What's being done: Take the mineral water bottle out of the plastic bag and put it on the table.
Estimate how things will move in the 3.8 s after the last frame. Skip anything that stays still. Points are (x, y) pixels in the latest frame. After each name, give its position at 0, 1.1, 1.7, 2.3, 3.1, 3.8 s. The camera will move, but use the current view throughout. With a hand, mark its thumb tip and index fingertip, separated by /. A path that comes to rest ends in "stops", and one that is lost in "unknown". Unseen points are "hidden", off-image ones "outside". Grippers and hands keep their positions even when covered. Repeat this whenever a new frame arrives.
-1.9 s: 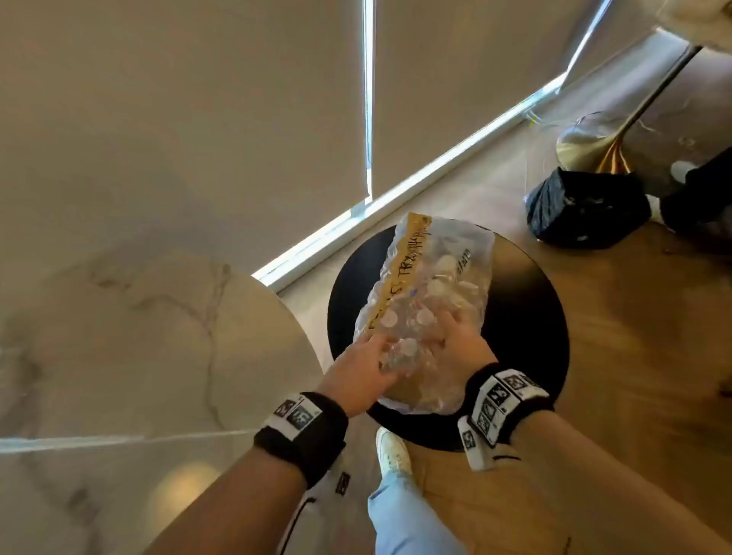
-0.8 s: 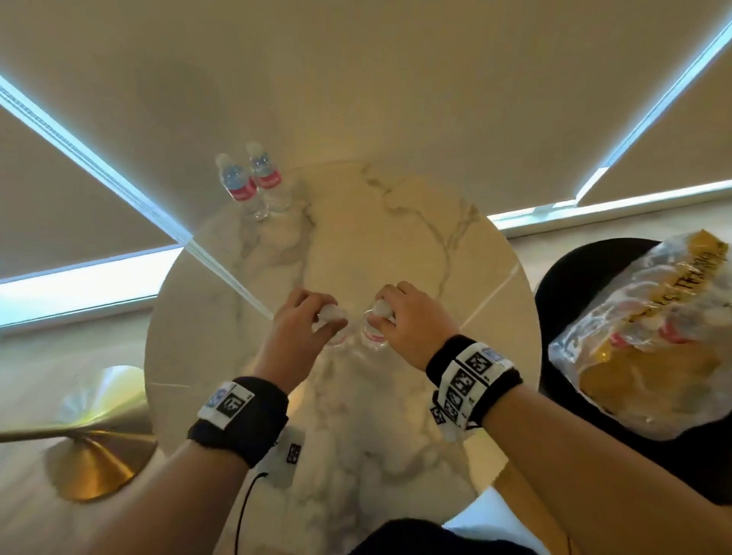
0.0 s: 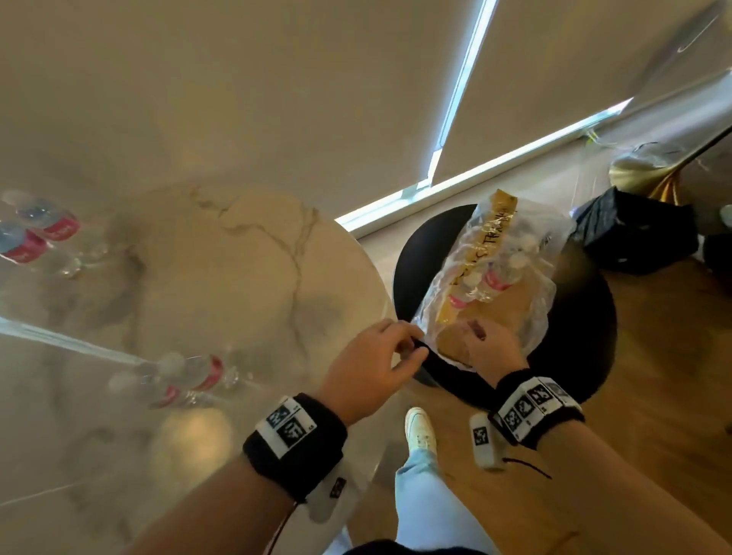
clear plastic bag with yellow tape: (494, 280) (494, 280) (494, 280) (494, 281) (496, 269) (515, 270)
small water bottle with red label: hidden (412, 327) (181, 420) (184, 428) stops
small water bottle with red label: hidden (457, 324) (231, 402) (232, 408) stops
left hand: (425, 351)/(424, 339) (442, 337)/(416, 308) (198, 435)/(171, 411) (378, 432)/(366, 438) (507, 269)/(490, 264) (406, 337)/(381, 306)
right hand: (458, 326)/(459, 332) (448, 339)/(460, 323) (203, 440)/(232, 398) (440, 334)/(438, 356) (498, 273)/(496, 270) (418, 337)/(431, 303)

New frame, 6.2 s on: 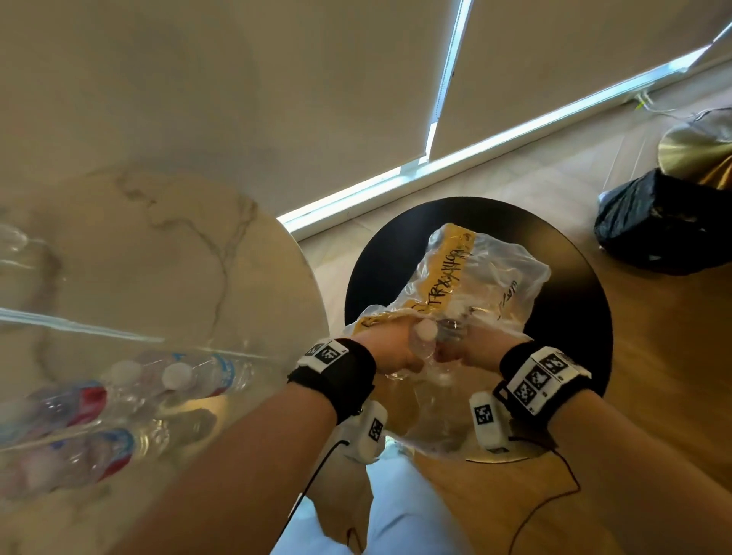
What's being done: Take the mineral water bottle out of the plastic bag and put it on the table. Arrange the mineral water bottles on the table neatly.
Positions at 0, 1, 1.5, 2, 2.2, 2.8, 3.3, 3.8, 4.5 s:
small water bottle with red label: (3, 434) (3, 434) (3, 434) (3, 434) (1, 425) outside outside outside outside
small water bottle with red label: (69, 406) (69, 406) (69, 406) (69, 406) (67, 400) (14, 203) outside stops
small water bottle with red label: (37, 475) (37, 475) (37, 475) (37, 475) (37, 475) (37, 475) (37, 475) (37, 475) outside
small water bottle with red label: (86, 458) (86, 458) (86, 458) (86, 458) (86, 458) (86, 458) (86, 458) (86, 458) outside
small water bottle with red label: (423, 341) (183, 433) stops
small water bottle with red label: (453, 326) (238, 412) stops
left hand: (423, 369)/(432, 338) (194, 458)/(158, 430) (70, 539)/(62, 512) outside outside outside outside outside outside
right hand: (428, 357)/(433, 348) (205, 474)/(207, 408) (110, 507)/(159, 440) outside outside outside outside outside outside

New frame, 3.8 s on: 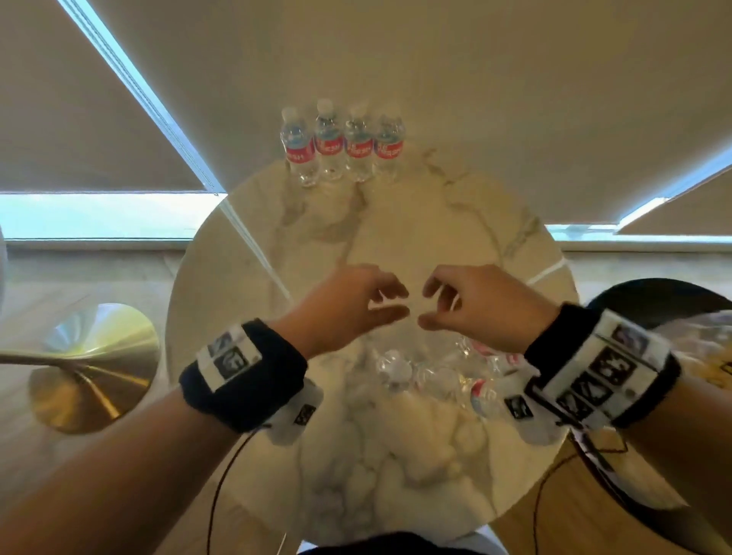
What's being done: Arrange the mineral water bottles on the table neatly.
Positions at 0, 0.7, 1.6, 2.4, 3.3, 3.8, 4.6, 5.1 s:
small water bottle with red label: (395, 368) (348, 255) (304, 180) (297, 169) stops
small water bottle with red label: (436, 379) (394, 255) (329, 165) stops
small water bottle with red label: hidden hidden hidden (498, 333) (380, 201) (365, 176) (359, 162) (359, 162)
small water bottle with red label: hidden hidden hidden (531, 359) (446, 193) (397, 163) (407, 164) (407, 164)
small water bottle with red label: (485, 394) (485, 394) (485, 394) (485, 394) (485, 394) (485, 394) (485, 394) (467, 336)
small water bottle with red label: (522, 398) (522, 398) (522, 398) (522, 398) (522, 398) (522, 398) (522, 398) (509, 337)
left hand: (408, 314)/(405, 297) (355, 234)/(351, 220) (311, 154)/(295, 131) (530, 360)/(528, 311) (398, 171)/(391, 158) (380, 143)/(368, 128) (552, 407)/(526, 372) (488, 334)/(487, 311)
right hand: (414, 324)/(423, 299) (391, 236)/(398, 223) (332, 156)/(335, 128) (540, 368)/(541, 337) (454, 179)/(444, 167) (400, 152)/(393, 134) (561, 412)/(546, 374) (535, 336)/(527, 316)

